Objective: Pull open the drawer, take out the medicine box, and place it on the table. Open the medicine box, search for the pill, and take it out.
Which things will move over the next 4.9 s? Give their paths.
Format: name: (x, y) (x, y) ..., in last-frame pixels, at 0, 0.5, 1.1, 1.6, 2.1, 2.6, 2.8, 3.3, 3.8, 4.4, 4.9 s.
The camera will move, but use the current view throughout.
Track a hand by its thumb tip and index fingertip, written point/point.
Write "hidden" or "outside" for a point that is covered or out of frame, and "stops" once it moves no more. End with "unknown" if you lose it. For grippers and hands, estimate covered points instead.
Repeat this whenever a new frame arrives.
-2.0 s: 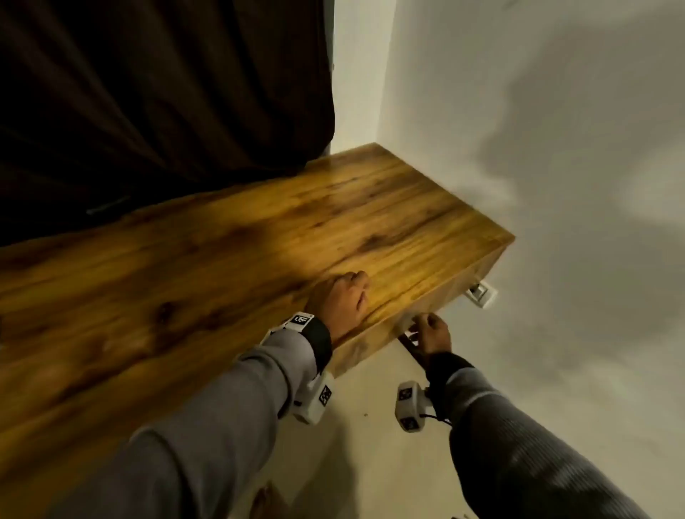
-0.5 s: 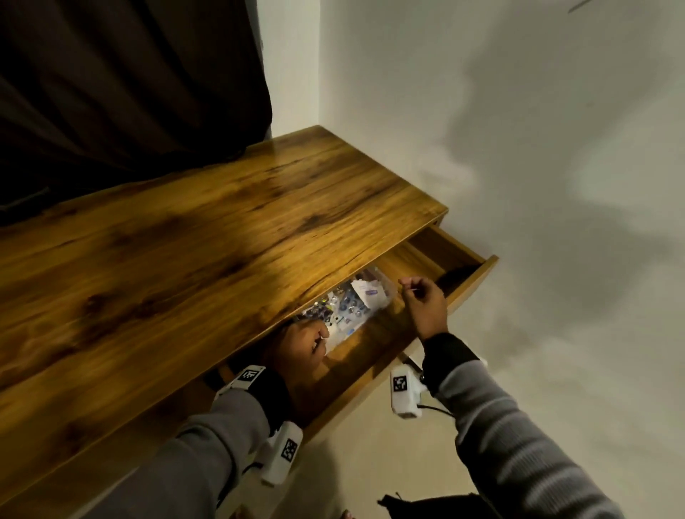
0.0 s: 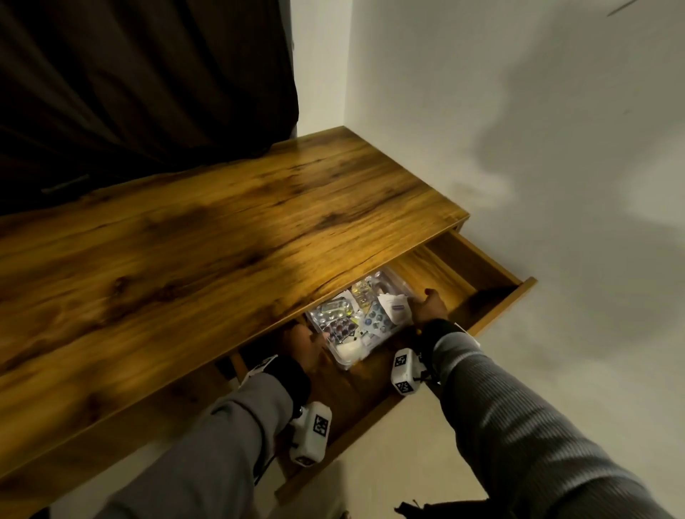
wooden desk drawer: (396, 337) (396, 337) (396, 337) (396, 337) (396, 337) (381, 334) (379, 328) (370, 307) (352, 281) hidden hidden
clear plastic medicine box with hinged lid: (360, 317) (376, 328) (368, 274) (302, 220) (298, 218) (298, 218) (298, 218) (298, 218) (298, 218) (279, 196) (278, 198)
white bandage packet with purple logo: (395, 308) (414, 322) (405, 263) (333, 212) (332, 216) (332, 216) (332, 216) (332, 216) (332, 216) (295, 199) (287, 196)
blister pack full of yellow capsules: (364, 291) (380, 306) (369, 249) (308, 202) (302, 202) (302, 202) (302, 202) (302, 202) (302, 202) (283, 181) (277, 180)
blue blister pack: (376, 319) (392, 333) (380, 276) (310, 218) (308, 222) (308, 222) (308, 222) (308, 222) (308, 222) (277, 201) (271, 200)
blister pack of dark round pills: (339, 329) (349, 340) (338, 291) (282, 231) (270, 223) stops
left hand: (326, 333)/(317, 352) (348, 360)/(337, 348) (334, 309)/(318, 299) (262, 238)/(257, 229) (306, 292)/(298, 282) (399, 435)/(380, 415) (391, 419)/(382, 403) (337, 347)/(334, 322) (304, 266)/(306, 245) (253, 219)/(255, 186) (253, 219)/(252, 187)
right hand: (409, 296)/(424, 292) (429, 306)/(432, 311) (435, 245)/(425, 251) (350, 210)/(354, 210) (349, 282)/(338, 277) (432, 408)/(426, 389) (424, 398)/(428, 376) (367, 329)/(379, 322) (338, 239)/(339, 227) (286, 218)/(297, 195) (292, 220)/(294, 197)

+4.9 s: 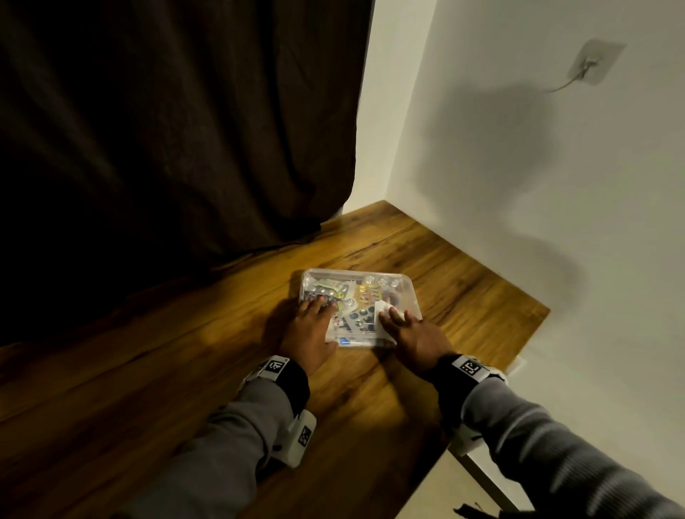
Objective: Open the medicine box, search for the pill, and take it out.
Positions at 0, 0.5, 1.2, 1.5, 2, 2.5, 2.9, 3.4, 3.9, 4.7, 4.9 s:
clear plastic medicine box with hinged lid: (359, 307) (361, 304) (363, 303) (356, 318) (365, 360) (363, 370) stops
white bandage packet with purple logo: (384, 315) (395, 321) (395, 321) (395, 321) (395, 321) (395, 321) (398, 395) (386, 361) (325, 341) (330, 362) (329, 362)
blister pack full of yellow capsules: (368, 293) (387, 366) stops
blue blister pack: (363, 319) (364, 337) (366, 374) (368, 396) stops
left hand: (338, 340)/(333, 299) (312, 343)/(324, 304) (309, 336)/(303, 293) (315, 318)/(309, 306) (300, 348)/(304, 352) (297, 371)/(300, 362) (308, 357)/(308, 347) (369, 367)/(367, 357) (302, 339)/(300, 356) (310, 353)/(294, 359) (309, 356)/(299, 348)
right hand: (386, 341)/(381, 308) (332, 348)/(326, 312) (313, 329)/(310, 316) (339, 279)/(336, 274) (385, 220)/(368, 212) (408, 334)/(401, 330) (406, 394)/(401, 376) (401, 352)/(400, 346) (404, 333)/(396, 323) (408, 377)/(409, 345) (396, 384)/(404, 345)

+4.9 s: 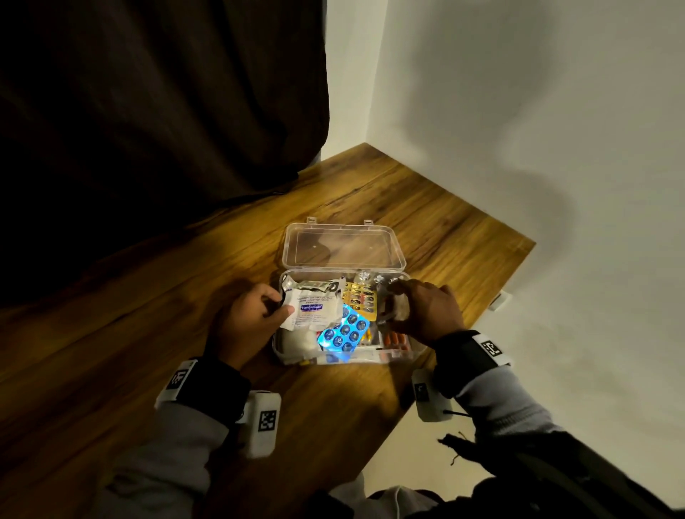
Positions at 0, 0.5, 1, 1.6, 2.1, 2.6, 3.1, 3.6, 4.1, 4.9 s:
blister pack full of yellow capsules: (361, 300) (361, 300) (361, 300) (361, 300) (361, 300) (359, 298) (358, 297) (321, 293) (416, 249) (427, 254)
mostly empty silver blister pack: (375, 280) (375, 280) (374, 281) (390, 280) (378, 305) (373, 294) (366, 281) (366, 281) (366, 281) hidden
left hand: (291, 304)/(280, 297) (297, 311)/(290, 302) (286, 302)/(282, 300) (305, 314)/(305, 308) (313, 318)/(306, 309) (309, 330)/(300, 317) (309, 326)/(308, 314) (304, 291)/(308, 294) (318, 311)/(318, 301) (322, 325)/(311, 304)
right hand: (381, 323)/(388, 286) (390, 328)/(386, 295) (376, 321)/(365, 296) (420, 285)/(414, 292) (407, 295)/(410, 287) (368, 338)/(358, 310) (384, 292)/(374, 281) (362, 304)/(345, 285) (437, 258)/(439, 257) (358, 299)/(355, 293)

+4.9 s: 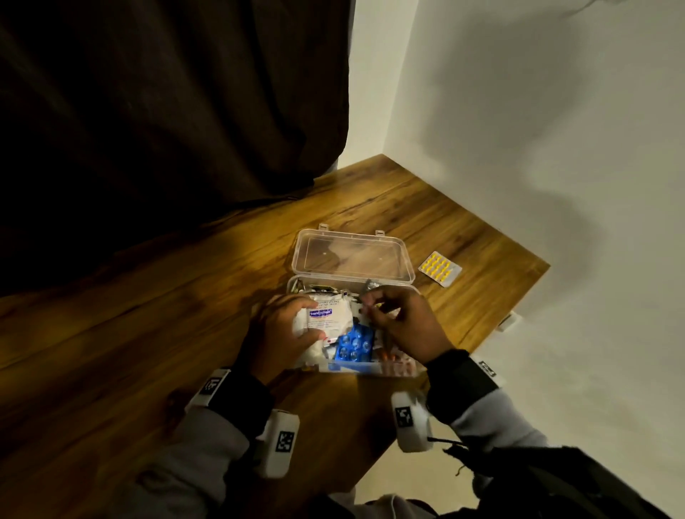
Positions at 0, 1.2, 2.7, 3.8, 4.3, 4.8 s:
white bandage packet with purple logo: (324, 317) (350, 341) stops
blue blister pack: (355, 344) (355, 344) (355, 344) (355, 344) (329, 328) (323, 304)
left hand: (326, 333)/(317, 310) (290, 329)/(289, 304) (289, 332)/(293, 317) (294, 329)/(298, 312) (297, 343)/(287, 337) (303, 294)/(311, 296)
right hand: (363, 309)/(361, 303) (368, 295)/(366, 293) (380, 302)/(373, 290) (377, 301)/(377, 292) (321, 338)/(304, 304) (344, 327)/(348, 328)

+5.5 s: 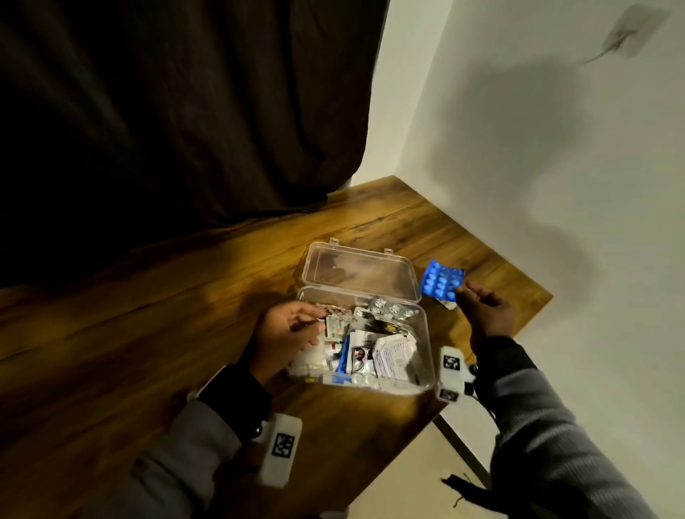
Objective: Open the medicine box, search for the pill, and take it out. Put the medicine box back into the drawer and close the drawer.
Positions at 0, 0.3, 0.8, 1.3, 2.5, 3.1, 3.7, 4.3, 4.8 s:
wooden desk drawer: hidden hidden hidden hidden hidden hidden hidden (506, 453) outside
white bandage packet with purple logo: (395, 357) (395, 357) (367, 343) (372, 338) stops
left hand: (321, 324)/(323, 315) (341, 340)/(344, 330) (367, 340)/(358, 321) (337, 299)/(325, 293) (324, 333)/(327, 320) (339, 374)/(328, 320) (383, 418)/(384, 393) outside/(406, 514) (385, 473)/(383, 457)
right hand: (458, 291)/(467, 285) (453, 304)/(452, 301) (367, 344)/(377, 340) (404, 300)/(402, 296) (421, 343)/(407, 331) (390, 380)/(383, 340) (471, 392)/(478, 389) (446, 417)/(404, 425) (535, 432)/(530, 419)

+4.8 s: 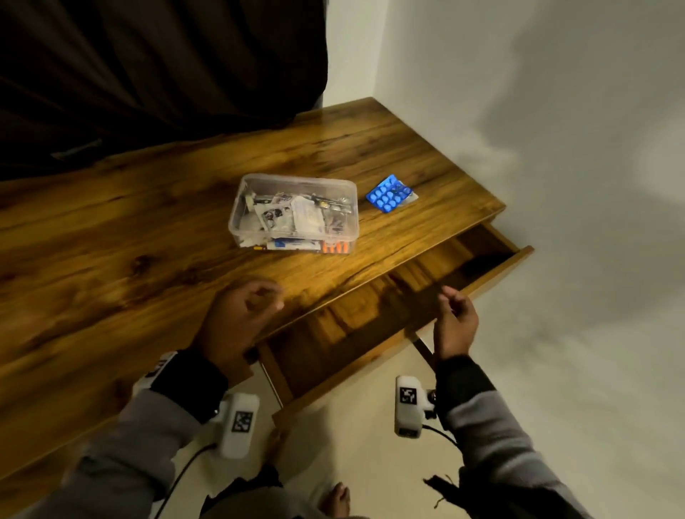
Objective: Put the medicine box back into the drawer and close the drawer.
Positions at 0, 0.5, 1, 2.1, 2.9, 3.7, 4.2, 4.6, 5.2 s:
wooden desk drawer: (385, 316) (364, 330) (364, 330) (364, 330) (428, 334) hidden hidden hidden hidden
clear plastic medicine box with hinged lid: (294, 214) (295, 215) (395, 307) (390, 314) (387, 302) hidden hidden hidden hidden
white bandage packet with purple logo: (307, 216) (306, 216) (412, 304) (406, 312) (394, 298) hidden hidden hidden hidden
blister pack full of yellow capsules: hidden hidden hidden hidden hidden hidden (394, 185) (385, 188) (364, 167)
blue blister pack: (389, 194) (389, 194) (389, 194) (389, 194) (389, 194) (389, 194) (362, 192) (344, 185) (341, 176)
pale green and silver blister pack: (275, 217) (275, 217) (389, 321) (386, 328) (375, 313) hidden hidden hidden hidden
left hand: (283, 302)/(284, 292) (239, 212)/(240, 212) (355, 346)/(352, 345) (360, 355)/(358, 357) (382, 397)/(389, 369) (330, 267)/(337, 248) (332, 218)/(334, 205) (343, 194)/(343, 177) (345, 187)/(334, 170)
right hand: (440, 300)/(440, 292) (349, 225)/(356, 225) (475, 304)/(467, 297) (457, 309)/(449, 295) (434, 371)/(441, 363) (385, 234)/(384, 230) (349, 209)/(354, 191) (379, 187)/(378, 175) (366, 178)/(363, 167)

